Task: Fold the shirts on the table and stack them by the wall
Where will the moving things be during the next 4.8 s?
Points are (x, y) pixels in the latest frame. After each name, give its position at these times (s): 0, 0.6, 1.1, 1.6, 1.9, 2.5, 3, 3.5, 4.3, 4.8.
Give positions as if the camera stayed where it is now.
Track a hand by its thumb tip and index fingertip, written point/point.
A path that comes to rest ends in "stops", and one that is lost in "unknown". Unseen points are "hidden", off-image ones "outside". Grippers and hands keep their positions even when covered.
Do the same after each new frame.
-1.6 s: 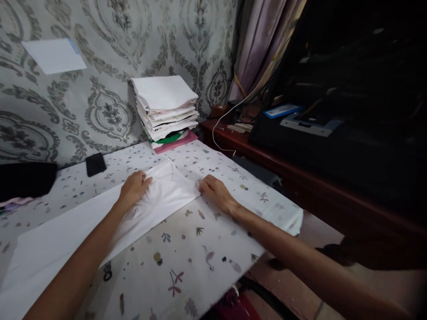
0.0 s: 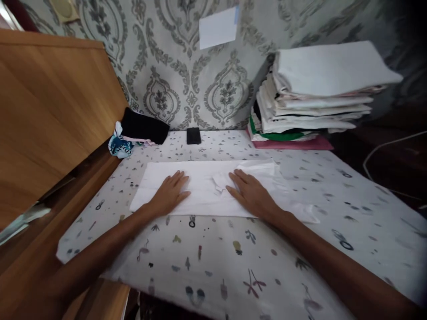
white T-shirt: (212, 188) (210, 191) (214, 190) (211, 189) (224, 188) (236, 189) (236, 188) (236, 189) (239, 189) (241, 188)
left hand: (189, 191)/(188, 178) (139, 192)/(137, 194) (141, 176)/(141, 177) (153, 164)/(150, 162) (171, 148)/(171, 143) (215, 163)/(214, 160) (219, 159)/(216, 160) (213, 161)/(217, 158) (215, 156)/(216, 153) (224, 221)/(232, 196)
right hand: (228, 187)/(228, 175) (220, 195)/(213, 186) (155, 223)/(155, 221) (141, 206)/(137, 202) (184, 199)/(184, 196) (231, 214)/(223, 205) (232, 217)/(222, 202) (231, 216)/(220, 197) (235, 210)/(226, 197) (214, 172)/(211, 161)

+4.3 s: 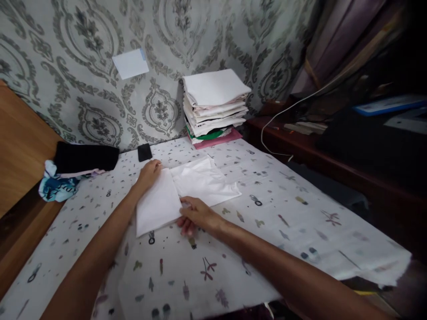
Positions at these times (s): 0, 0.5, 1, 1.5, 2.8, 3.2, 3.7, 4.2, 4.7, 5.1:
white T-shirt: (183, 190) (177, 190) (177, 190) (183, 190) (185, 190) (185, 190) (184, 190) (183, 192) (181, 193) (193, 179)
left hand: (161, 167)/(163, 165) (174, 224)/(177, 198) (143, 186)/(144, 178) (142, 178)/(139, 180) (129, 247)/(147, 232) (131, 242)/(150, 225) (126, 247)/(138, 239) (123, 205)/(123, 204) (141, 180)/(134, 181) (153, 150)/(150, 146)
right hand: (181, 211)/(175, 201) (156, 183)/(154, 175) (155, 187)/(156, 178) (153, 191)/(156, 179) (153, 192)/(156, 182) (153, 192)/(156, 182) (153, 192)/(156, 183) (149, 199)/(152, 194) (147, 237)/(142, 234) (179, 205)/(175, 206)

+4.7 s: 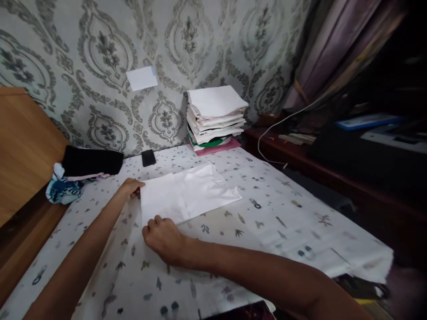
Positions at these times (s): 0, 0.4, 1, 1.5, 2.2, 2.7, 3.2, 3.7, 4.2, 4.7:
white T-shirt: (185, 196) (198, 182) (209, 189) (211, 187) (207, 190) (208, 194) (209, 196) (209, 189) stops
left hand: (147, 183)/(141, 184) (161, 155)/(159, 151) (213, 153)/(211, 156) (211, 175)/(210, 169) (251, 243)/(258, 245) (191, 164)/(186, 167) (186, 165)/(184, 168) (225, 220)/(225, 199) (203, 192)/(197, 193) (198, 180)/(192, 179)
right hand: (154, 236)/(150, 234) (188, 204)/(185, 205) (240, 195)/(245, 190) (234, 177)/(229, 169) (196, 171)/(193, 166) (205, 166)/(198, 163) (205, 166)/(200, 166) (205, 166)/(200, 166) (201, 168)/(200, 165) (229, 170)/(227, 169)

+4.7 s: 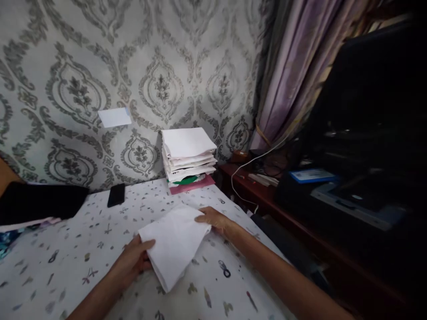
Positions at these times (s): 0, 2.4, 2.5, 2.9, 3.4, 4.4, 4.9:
white T-shirt: (175, 242) (183, 141) stops
black T-shirt: (41, 202) (43, 201) (37, 201) (90, 235) (121, 275) (182, 262) (160, 277)
left hand: (157, 238)/(155, 231) (12, 210)/(19, 211) (8, 203)/(15, 202) (91, 272)/(106, 265) (85, 317)/(95, 311) (74, 281)/(86, 268) (85, 239)/(91, 234)
right hand: (195, 220)/(194, 218) (155, 200)/(157, 196) unknown

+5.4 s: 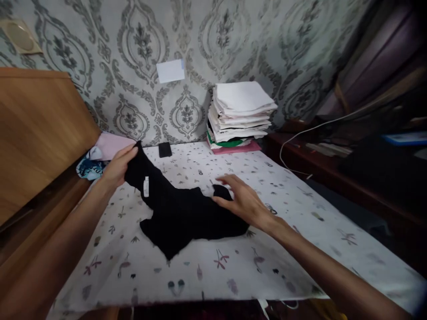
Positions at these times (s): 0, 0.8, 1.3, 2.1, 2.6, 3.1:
black T-shirt: (183, 212) (182, 172) (147, 189) (198, 210) (191, 200) (192, 221)
right hand: (212, 199)/(211, 183) (240, 108)/(246, 113) (240, 187)/(278, 177) (271, 251)/(289, 261) (257, 251)/(258, 254) (282, 226)/(285, 230)

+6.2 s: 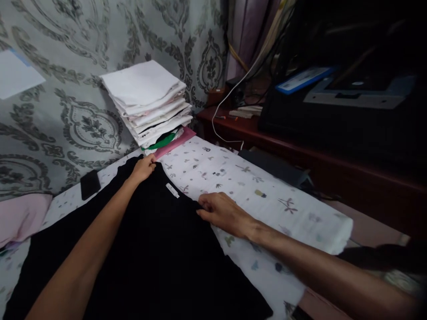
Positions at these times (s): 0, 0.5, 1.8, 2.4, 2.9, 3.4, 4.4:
black T-shirt: (143, 249) (114, 263) (91, 307) (105, 274) (76, 311) (90, 298) (91, 298)
left hand: (154, 165)/(157, 163) (171, 212)/(166, 194) outside outside outside outside outside
right hand: (200, 212)/(210, 214) (198, 207)/(201, 209) outside outside outside outside outside

